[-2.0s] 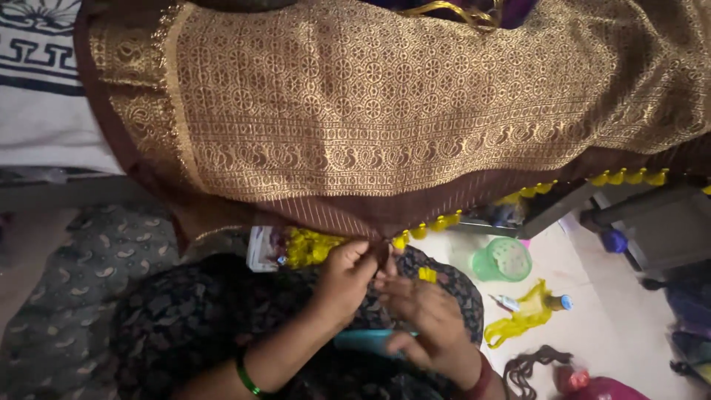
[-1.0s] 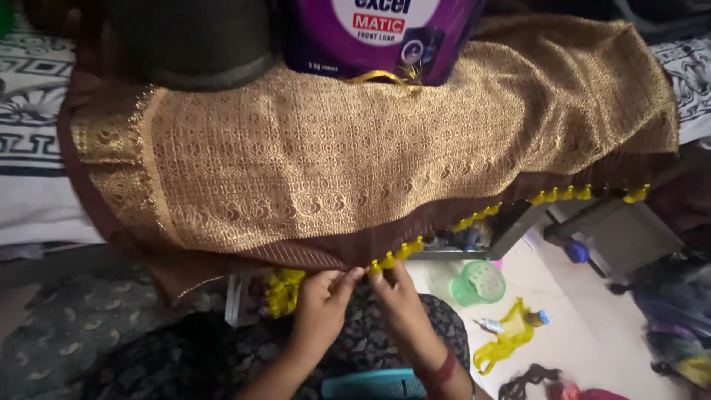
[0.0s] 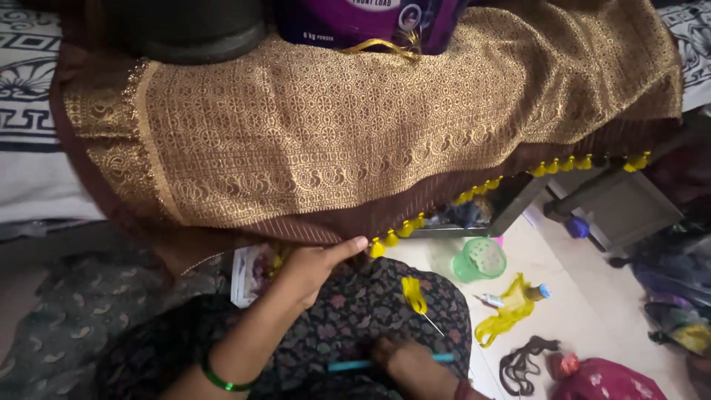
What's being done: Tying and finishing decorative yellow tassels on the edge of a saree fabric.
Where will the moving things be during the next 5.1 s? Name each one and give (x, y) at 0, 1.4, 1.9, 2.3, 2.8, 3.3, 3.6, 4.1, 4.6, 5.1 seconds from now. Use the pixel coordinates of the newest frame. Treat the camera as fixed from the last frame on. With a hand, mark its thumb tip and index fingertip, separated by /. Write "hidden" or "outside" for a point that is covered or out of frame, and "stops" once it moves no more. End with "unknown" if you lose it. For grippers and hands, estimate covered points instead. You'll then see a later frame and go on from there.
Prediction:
brown and gold saree: (361, 142) (362, 128) (363, 133) (366, 129) (362, 136) (369, 142) (374, 152) (370, 143) (377, 145) (378, 146)
teal comb: (387, 362) (404, 267) (401, 258) (403, 251) (329, 369) (346, 359) stops
left hand: (361, 242)/(360, 225) (356, 238)/(350, 245) (356, 242)/(349, 253) (355, 238)/(351, 250) (352, 249)/(360, 256) (356, 272)/(353, 265) (367, 260)/(367, 265) (365, 255)/(368, 256) (368, 254)/(369, 261) (368, 253)/(370, 254)
right hand: (387, 366)/(375, 354) (401, 295)/(365, 283) (399, 282)/(368, 261) (398, 272)/(369, 248) (367, 358)/(347, 334) (362, 247)/(352, 252) (374, 265)/(365, 273) (489, 128)/(491, 119) (458, 39)/(464, 34) (463, 45)/(468, 43)

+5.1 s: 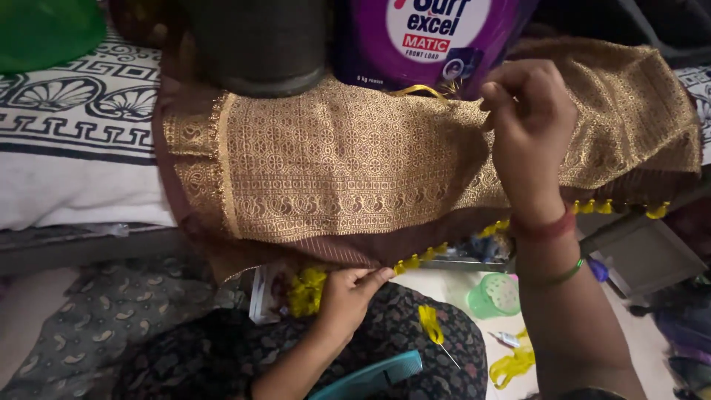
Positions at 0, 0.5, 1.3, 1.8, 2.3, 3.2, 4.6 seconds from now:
brown and gold saree: (400, 172) (398, 173) (396, 167) (397, 168) (379, 159) stops
gold thread bundle: (431, 91) (432, 101) (420, 104) stops
left hand: (387, 274)/(389, 275) (387, 274)/(387, 273) (387, 274)/(388, 277) (384, 273)/(385, 278) (377, 270)/(383, 275) (375, 277)/(381, 281) (363, 275)/(365, 266)
right hand: (485, 86)/(489, 85) (470, 129)/(468, 129) (482, 102)/(476, 89) (471, 161)/(467, 164) (408, 332)/(404, 326) (388, 328)/(375, 286) (366, 255)/(366, 251)

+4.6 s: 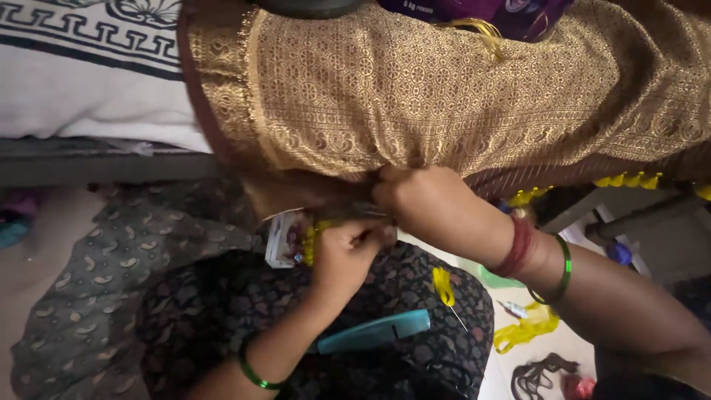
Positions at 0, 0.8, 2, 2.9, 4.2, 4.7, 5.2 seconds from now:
brown and gold saree: (422, 106) (433, 115) (437, 113) (436, 118) (432, 120) stops
left hand: (385, 233)/(387, 225) (389, 241)/(390, 236) (382, 240)/(375, 234) (394, 241)/(391, 233) (390, 237)/(390, 238) (392, 243)/(399, 235) (390, 239)/(390, 237)
right hand: (392, 213)/(392, 209) (433, 272)/(417, 256) (403, 242)/(386, 224) (407, 230)/(400, 230) (404, 233)/(405, 231) (428, 246)/(417, 233) (408, 246)/(400, 222)

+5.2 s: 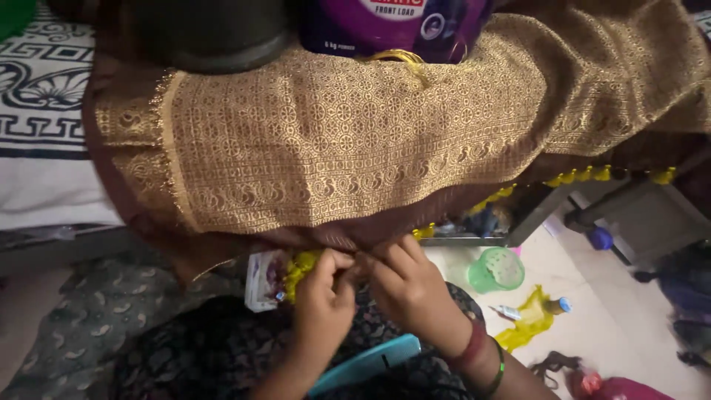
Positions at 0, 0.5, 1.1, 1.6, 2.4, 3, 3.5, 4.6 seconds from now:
brown and gold saree: (372, 144) (375, 144) (354, 150) (366, 144) (366, 143) (359, 138) stops
left hand: (358, 270)/(357, 268) (362, 282)/(358, 278) (362, 298)/(362, 286) (348, 264)/(365, 238) (346, 264)/(350, 253) (343, 247)/(337, 251) (368, 256)/(367, 250) (370, 268)/(363, 265)
right hand: (373, 277)/(358, 254) (387, 265)/(382, 254) (382, 273)/(384, 269) (387, 265)/(388, 255) (389, 263)/(387, 253) (392, 267)/(368, 248) (394, 270)/(387, 258) (387, 273)/(384, 259)

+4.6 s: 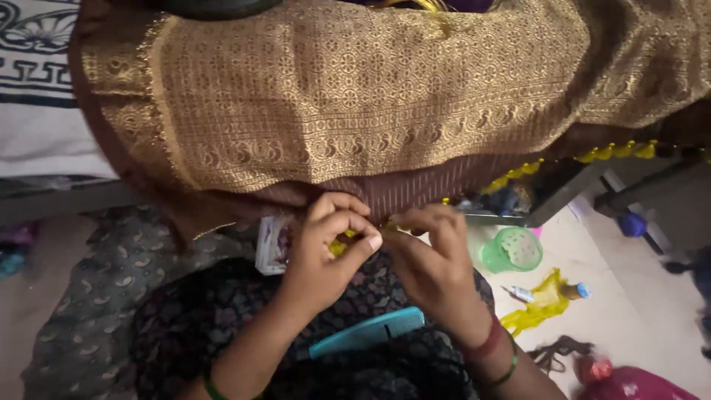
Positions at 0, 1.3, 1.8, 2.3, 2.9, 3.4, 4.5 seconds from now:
brown and gold saree: (372, 102) (371, 94) (372, 100) (366, 87) (365, 83) (363, 81) (374, 89)
black-handled scissors: hidden hidden (404, 376) (458, 343) (439, 287) (463, 282) (462, 239)
left hand: (376, 240)/(369, 237) (376, 250)/(371, 247) (365, 223)/(360, 222) (353, 221)/(353, 220) (346, 213)/(344, 215) (351, 191)/(345, 186) (357, 220)/(363, 218)
right hand: (394, 247)/(391, 231) (390, 274)/(388, 264) outside/(453, 384) (469, 399)/(460, 361) (462, 343)/(470, 336) (475, 324)/(478, 312) (489, 280)/(476, 256)

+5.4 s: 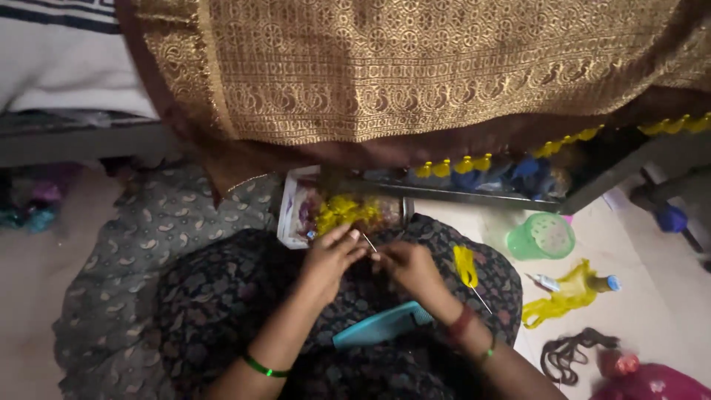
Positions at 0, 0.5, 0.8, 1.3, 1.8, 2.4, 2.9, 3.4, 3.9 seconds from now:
brown and gold saree: (405, 72) (383, 67) (379, 73) (397, 62) (396, 65) (416, 61) (416, 47) (435, 29) (432, 35)
black-handled scissors: hidden hidden (436, 359) hidden hidden (422, 357) (522, 297) (570, 170) (560, 165)
needle with brown thread: (370, 243) (474, 285) (528, 306) (435, 284) (463, 296) (474, 305) stops
left hand: (355, 233)/(360, 225) (391, 170)/(399, 169) (378, 163)/(393, 166) (422, 174)/(422, 171) (357, 149)/(388, 147) (391, 161)/(413, 143) (421, 170)/(431, 146) (419, 130)/(433, 122) (422, 136)/(432, 130)
right hand: (381, 257)/(376, 250) (486, 270)/(487, 268) (522, 311)/(520, 310) (442, 301)/(440, 290) (475, 308)/(476, 306) (480, 388)/(468, 364) (549, 344)/(536, 308) (583, 254)/(603, 195) (561, 240)/(581, 200)

